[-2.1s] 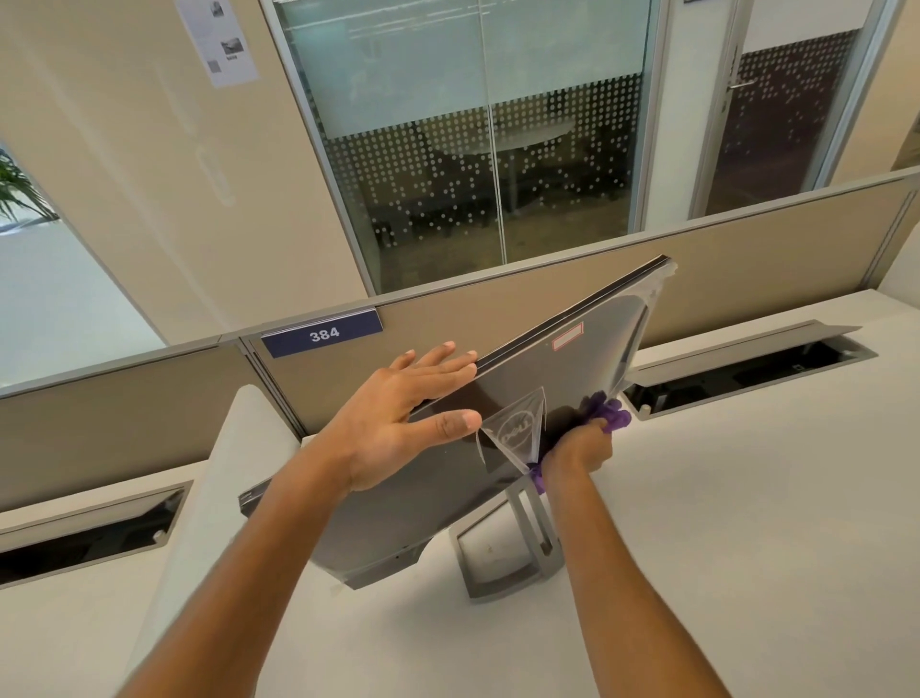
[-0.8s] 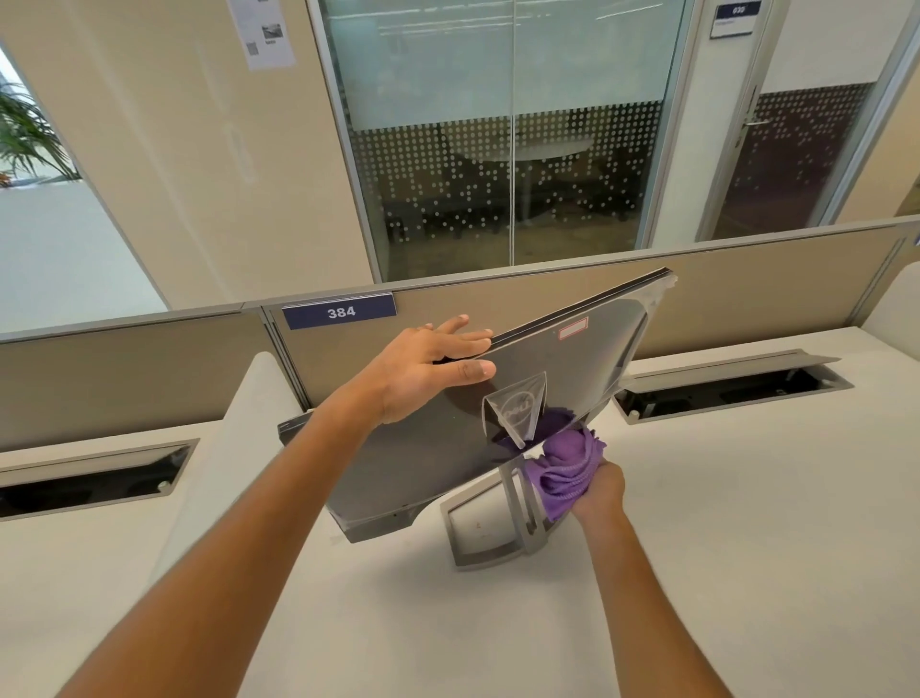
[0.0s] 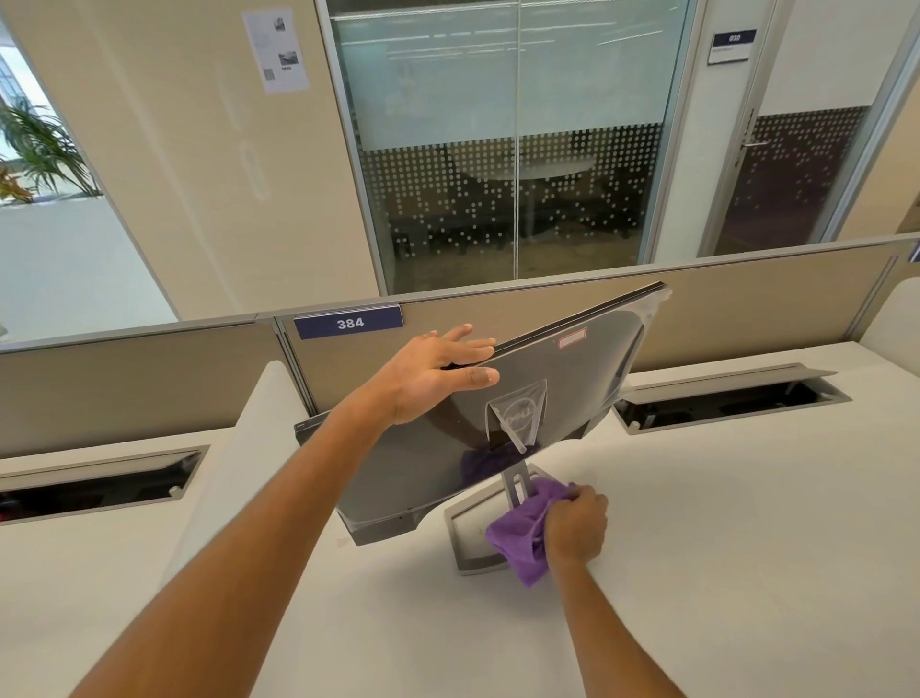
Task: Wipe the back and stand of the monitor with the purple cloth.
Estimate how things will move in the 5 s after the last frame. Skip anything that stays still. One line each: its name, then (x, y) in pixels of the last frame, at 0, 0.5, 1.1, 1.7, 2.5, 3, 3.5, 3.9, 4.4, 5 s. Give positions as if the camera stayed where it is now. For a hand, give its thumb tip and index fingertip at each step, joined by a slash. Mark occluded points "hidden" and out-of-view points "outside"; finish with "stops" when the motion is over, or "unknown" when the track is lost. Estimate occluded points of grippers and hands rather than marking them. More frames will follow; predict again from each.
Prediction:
purple cloth: (523, 533) (545, 535) (414, 547) (382, 543) (451, 508) (445, 510) (412, 536) (437, 518) (389, 548) (415, 536)
left hand: (493, 364)/(500, 347) (492, 362)/(499, 345) (496, 371)/(498, 354) (497, 376)/(498, 353) (493, 383)/(497, 354) (491, 379)/(498, 354) (489, 385)/(498, 354) (486, 381)/(493, 355) (496, 389)/(498, 358) (489, 385)/(496, 354)
right hand: (573, 496)/(573, 499) (533, 535)/(542, 510) (442, 526)/(444, 503) (304, 558)/(353, 526) (422, 531)/(467, 481) (415, 528)/(458, 476) (412, 540)/(445, 509) (444, 485)/(483, 469) (348, 560)/(365, 540) (431, 528)/(429, 512)

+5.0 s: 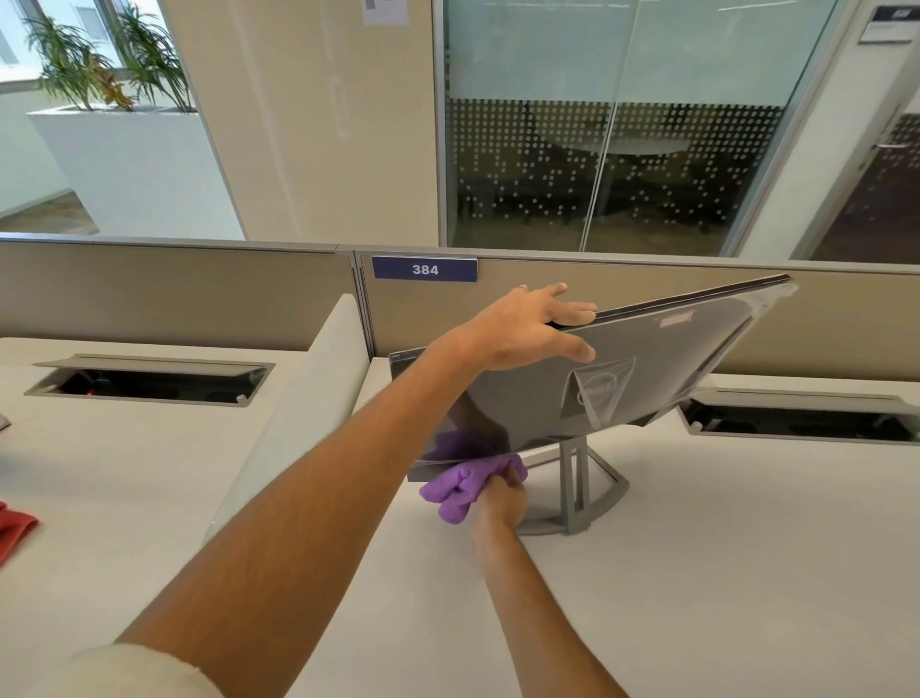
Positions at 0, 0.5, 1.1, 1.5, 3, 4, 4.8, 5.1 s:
purple cloth: (466, 485) (550, 506) (593, 477) (575, 451) (567, 470) (574, 492) (623, 551) (621, 557)
right hand: (483, 481)/(483, 466) (573, 512)/(560, 502) (618, 477)/(609, 461) (524, 470)/(580, 449) (570, 481)/(570, 460) (571, 496)/(570, 489) (641, 577)/(626, 531) (648, 573)/(621, 523)

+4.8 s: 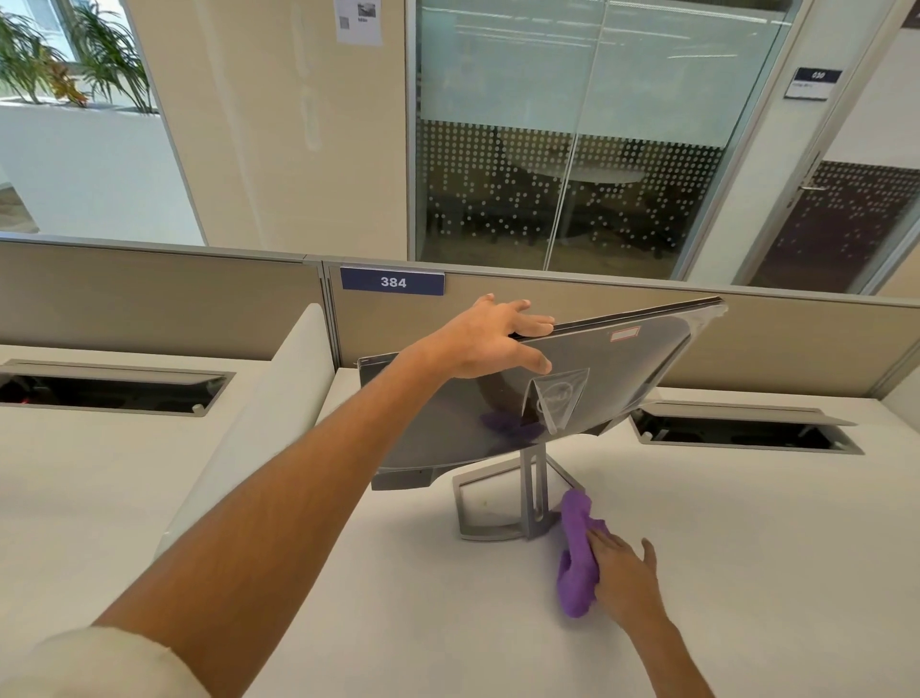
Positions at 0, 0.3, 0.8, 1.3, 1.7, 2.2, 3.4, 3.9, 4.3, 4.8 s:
purple cloth: (578, 554) (576, 559) (573, 560) (570, 558) (557, 565) (558, 578) (563, 573) (571, 592) (573, 603) (562, 604)
right hand: (594, 578)/(581, 534) (600, 573)/(576, 527) (590, 525)/(612, 525) (600, 501)/(603, 510) (535, 467)/(539, 468) (530, 518)/(534, 497) (546, 538)/(543, 515) (558, 572)/(565, 553) (535, 597)/(573, 561) (546, 638)/(551, 586)

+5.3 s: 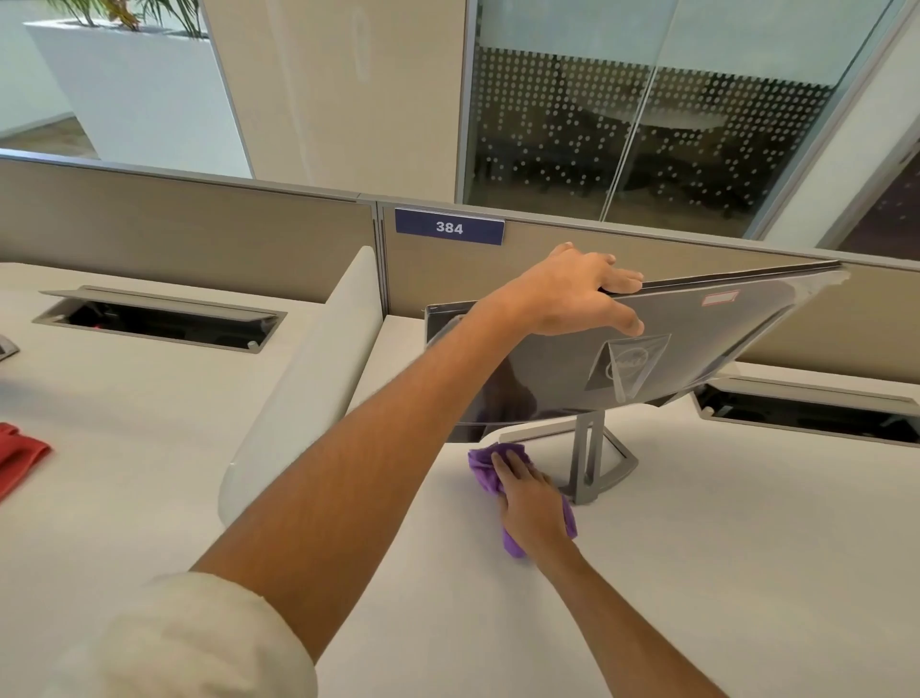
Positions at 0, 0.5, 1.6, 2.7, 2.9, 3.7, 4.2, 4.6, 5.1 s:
purple cloth: (515, 492) (519, 497) (570, 532) (619, 499) (625, 499) (645, 477) (645, 463) (639, 462) (629, 497)
right hand: (499, 497)/(499, 459) (505, 519)/(500, 475) (563, 562)/(561, 517) (617, 516)/(613, 477) (623, 518)/(623, 479) (631, 477)/(635, 455) (595, 452)/(604, 429) (606, 466)/(608, 437) (611, 503)/(611, 475)

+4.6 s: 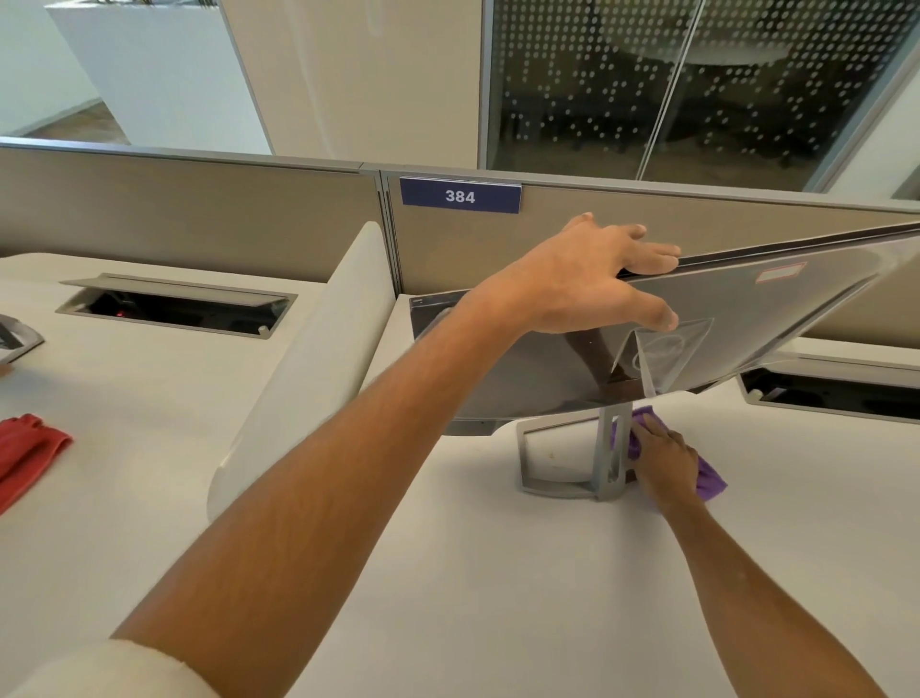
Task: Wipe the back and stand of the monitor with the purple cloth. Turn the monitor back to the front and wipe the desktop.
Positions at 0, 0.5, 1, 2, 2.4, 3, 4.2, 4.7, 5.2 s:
Dell monitor: (632, 338) (632, 345) (635, 347) (637, 350) (636, 349) (632, 349) (633, 361) (636, 367) (642, 377)
purple cloth: (673, 455) (659, 492) (618, 504) (606, 431) (598, 428) (556, 411) (621, 553) (669, 617) (669, 597)
left hand: (672, 306)/(677, 262) (673, 306)/(678, 263) (676, 305)/(684, 259) (673, 310)/(684, 262) (677, 309)/(683, 263) (673, 307)/(686, 261) (673, 310)/(688, 265) (667, 316)/(678, 251) (507, 292)/(493, 292)
right hand: (635, 458)/(638, 426) (639, 500)/(639, 468) (628, 508)/(635, 483) (626, 427)/(615, 412) (590, 440)/(604, 416) (581, 409)/(576, 391) (625, 545)/(606, 537) (669, 608)/(681, 556) (762, 296)/(752, 310)

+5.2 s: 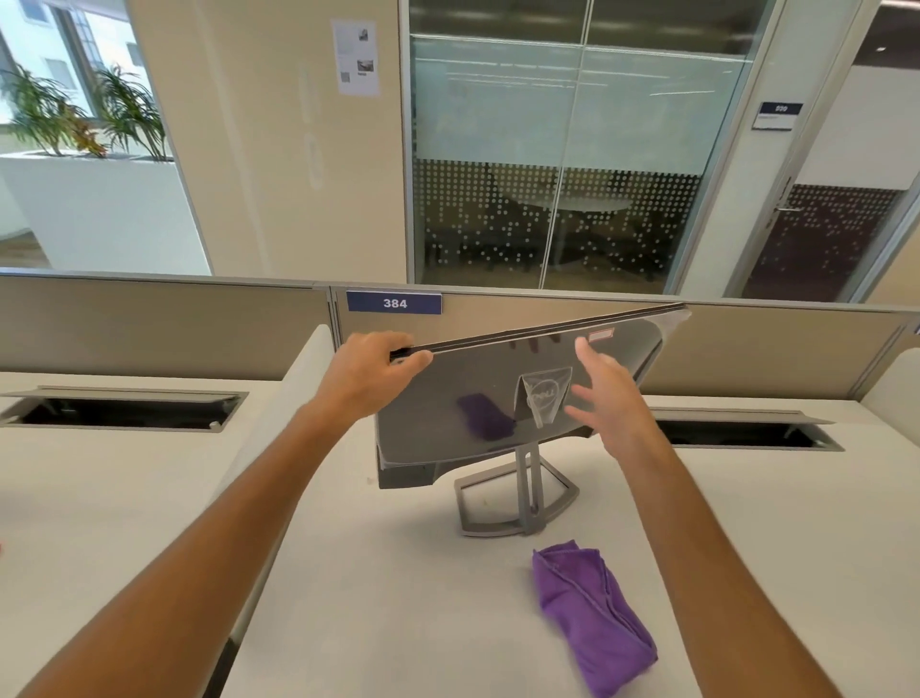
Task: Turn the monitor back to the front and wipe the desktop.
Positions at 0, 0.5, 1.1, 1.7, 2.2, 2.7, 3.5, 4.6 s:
Dell monitor: (517, 394) (507, 393) (510, 402) (527, 412) (526, 403) (540, 398) (501, 371) (486, 367)
left hand: (430, 347)/(422, 351) (434, 377)/(425, 368) (564, 405)/(508, 421) (562, 306)/(536, 337) (524, 295)/(526, 297) (515, 296)/(517, 297) (511, 307)/(478, 298) (505, 321)/(475, 290)
right hand: (575, 342)/(582, 355) (482, 321)/(544, 328) (506, 348)/(523, 330) (522, 341)/(519, 313) (552, 382)/(555, 350) (625, 386)/(612, 366) (646, 309)/(649, 305) (636, 305)/(645, 287)

